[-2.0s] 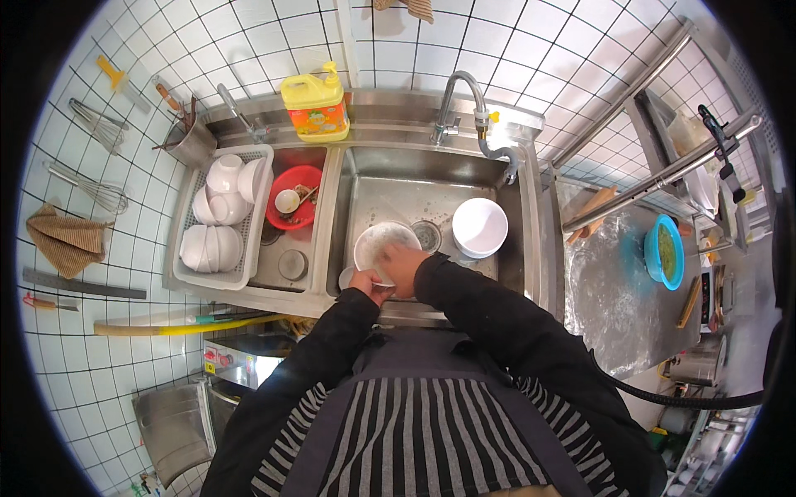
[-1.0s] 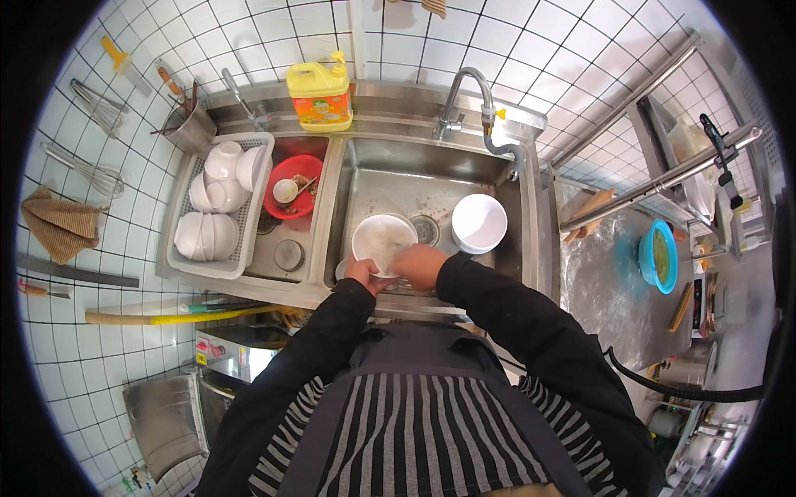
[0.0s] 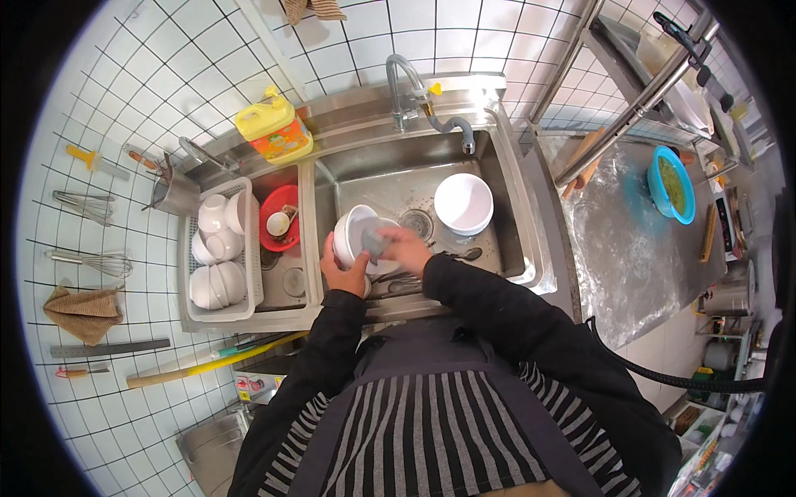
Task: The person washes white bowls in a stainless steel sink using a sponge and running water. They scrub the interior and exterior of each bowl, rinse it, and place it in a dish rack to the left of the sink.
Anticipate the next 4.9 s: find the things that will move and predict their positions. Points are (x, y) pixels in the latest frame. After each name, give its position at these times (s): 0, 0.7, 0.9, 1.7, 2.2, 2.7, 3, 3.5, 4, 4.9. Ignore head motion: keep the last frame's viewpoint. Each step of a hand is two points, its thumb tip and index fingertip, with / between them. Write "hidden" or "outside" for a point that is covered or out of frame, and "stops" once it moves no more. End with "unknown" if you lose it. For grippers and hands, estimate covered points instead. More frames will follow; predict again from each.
white bowl: (357, 237) (370, 256) (372, 257) (366, 250) (367, 252) (370, 243) (365, 238) (369, 247) (367, 251) (368, 238)
gray scouring sponge: (373, 239) (372, 233) (360, 266) (365, 263) (380, 253) (374, 259) (370, 263) (363, 269) (375, 247) (373, 253)
left hand: (365, 255)/(332, 234) (350, 252)/(353, 242) (348, 252)/(355, 248) (342, 250)/(344, 244) (353, 256)/(360, 253) (340, 252)/(342, 246) (343, 256)/(342, 251) (346, 258)/(345, 248) (354, 259)/(359, 251) (351, 254)/(350, 245)
right hand: (380, 254)/(370, 240) (393, 279)/(364, 265) (398, 301)/(367, 287) (380, 287)/(374, 283) (392, 280)/(385, 277) (374, 275)/(369, 270) (376, 274)/(366, 266) (385, 290)/(379, 287) (384, 281)/(379, 279) (387, 276)/(383, 269)

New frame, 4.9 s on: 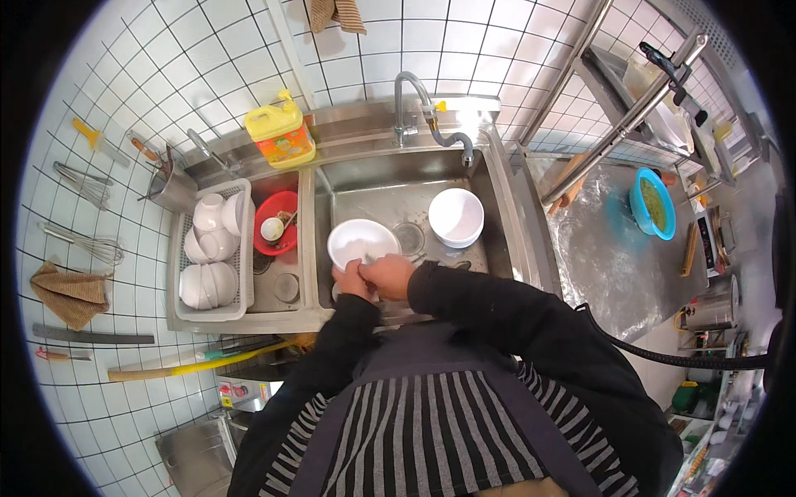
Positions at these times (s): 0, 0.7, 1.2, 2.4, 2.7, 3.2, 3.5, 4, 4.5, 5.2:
white bowl: (363, 246) (372, 269) (367, 264) (369, 257) (360, 235) (438, 211) (454, 214) stops
white bowl: (386, 244) (386, 244) (386, 244) (386, 244) (386, 244) (386, 244) (386, 244) (386, 244) (374, 250) (366, 248)
gray scouring sponge: (369, 260) (364, 251) (370, 275) (383, 245) (407, 255) (443, 271) (459, 268) (439, 272) hidden hidden
left hand: (346, 260)/(345, 252) (348, 264)/(354, 255) (342, 257)/(347, 252) (348, 253)/(346, 244) (359, 252)/(341, 224) (412, 228)/(407, 220) (424, 229)/(415, 216) (358, 236)/(342, 231) (351, 273)/(343, 262) (345, 266)/(335, 253)
right hand: (382, 282)/(378, 276) (388, 293)/(363, 275) (400, 309)/(380, 294) (398, 275)/(388, 271) (422, 262)/(411, 254) (445, 270)/(442, 261) (460, 273)/(457, 263) (438, 273)/(436, 264) (397, 257)/(400, 246) (392, 257)/(394, 238)

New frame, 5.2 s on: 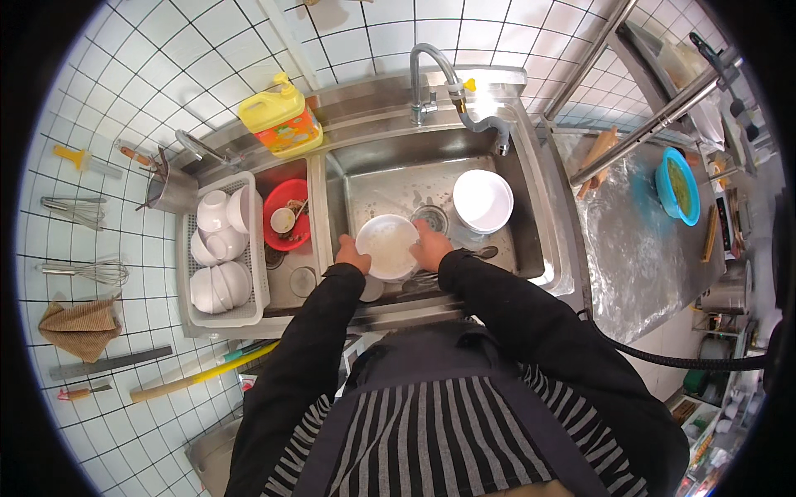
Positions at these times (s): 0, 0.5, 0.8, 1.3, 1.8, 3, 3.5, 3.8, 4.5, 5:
white bowl: (388, 246) (381, 272) (380, 270) (365, 245) (355, 260) (359, 261) (391, 254) (380, 254) (393, 254) (385, 254)
gray scouring sponge: hidden hidden hidden hidden hidden (452, 242) (390, 232) (377, 260) (384, 267) (389, 272)
left hand: (364, 256)/(352, 242) (362, 273)/(367, 275) (365, 265)/(353, 263) (368, 265)/(332, 235) (361, 273)/(320, 255) (364, 272)/(327, 255) (375, 258)/(367, 243) (364, 263)/(369, 256) (372, 261)/(371, 250) (369, 252)/(361, 246)
right hand: (414, 246)/(415, 225) (406, 265)/(405, 267) (411, 242)/(413, 247) (416, 264)/(417, 257) (417, 270)/(419, 268) (442, 247)/(444, 236) (413, 282)/(395, 253) (410, 297)/(385, 272) (409, 295)/(385, 265) (395, 287)/(391, 279)

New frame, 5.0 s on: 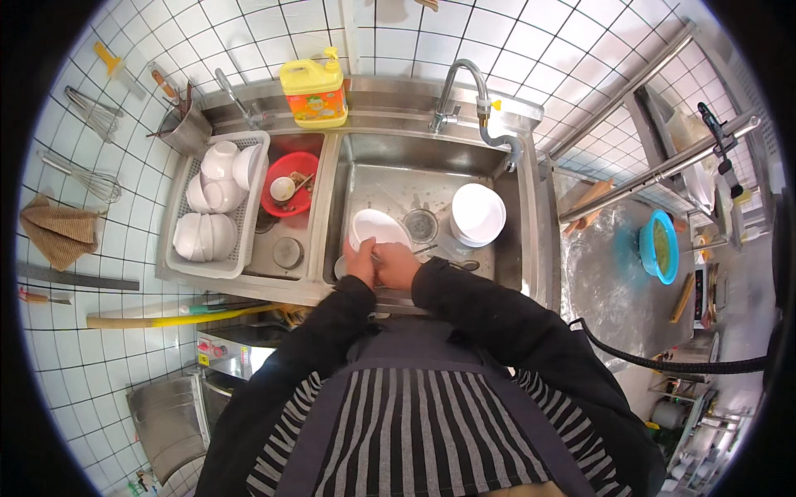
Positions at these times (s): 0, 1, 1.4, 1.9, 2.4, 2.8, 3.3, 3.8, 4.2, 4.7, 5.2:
gray scouring sponge: (376, 258) (395, 257) (395, 245) (390, 244) (385, 251) (388, 249) (400, 235) (388, 227) (393, 264) (426, 213) (370, 267)
left hand: (360, 236)/(353, 231) (361, 239)/(367, 232) (357, 232)/(362, 228) (356, 229)/(361, 216) (365, 236)/(364, 228) (366, 241)/(371, 236) (366, 240)/(374, 238) (357, 242)/(360, 237) (361, 232)/(349, 219) (359, 230)/(358, 224) (359, 224)/(351, 215)
right hand: (379, 274)/(376, 266) (393, 271)/(386, 266) (398, 265)/(389, 254) (391, 295)/(381, 267) (392, 272)/(386, 265) (393, 270)/(389, 266) (394, 274)/(389, 266) (408, 263)/(389, 249) (403, 274)/(387, 264) (425, 215)/(423, 204) (380, 287)/(368, 268)

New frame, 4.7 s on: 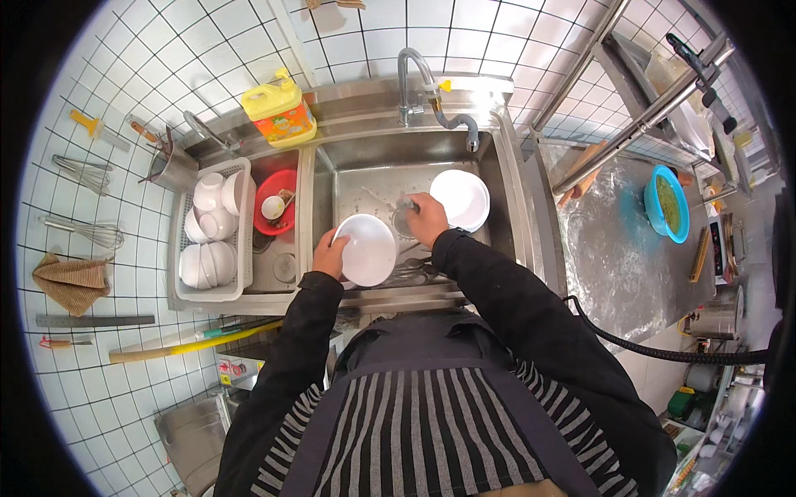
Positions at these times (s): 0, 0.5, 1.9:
gray scouring sponge: (407, 209) (358, 270) (369, 232)
right hand: (406, 210)/(402, 200) (370, 289)/(357, 272) (378, 279)/(357, 255)

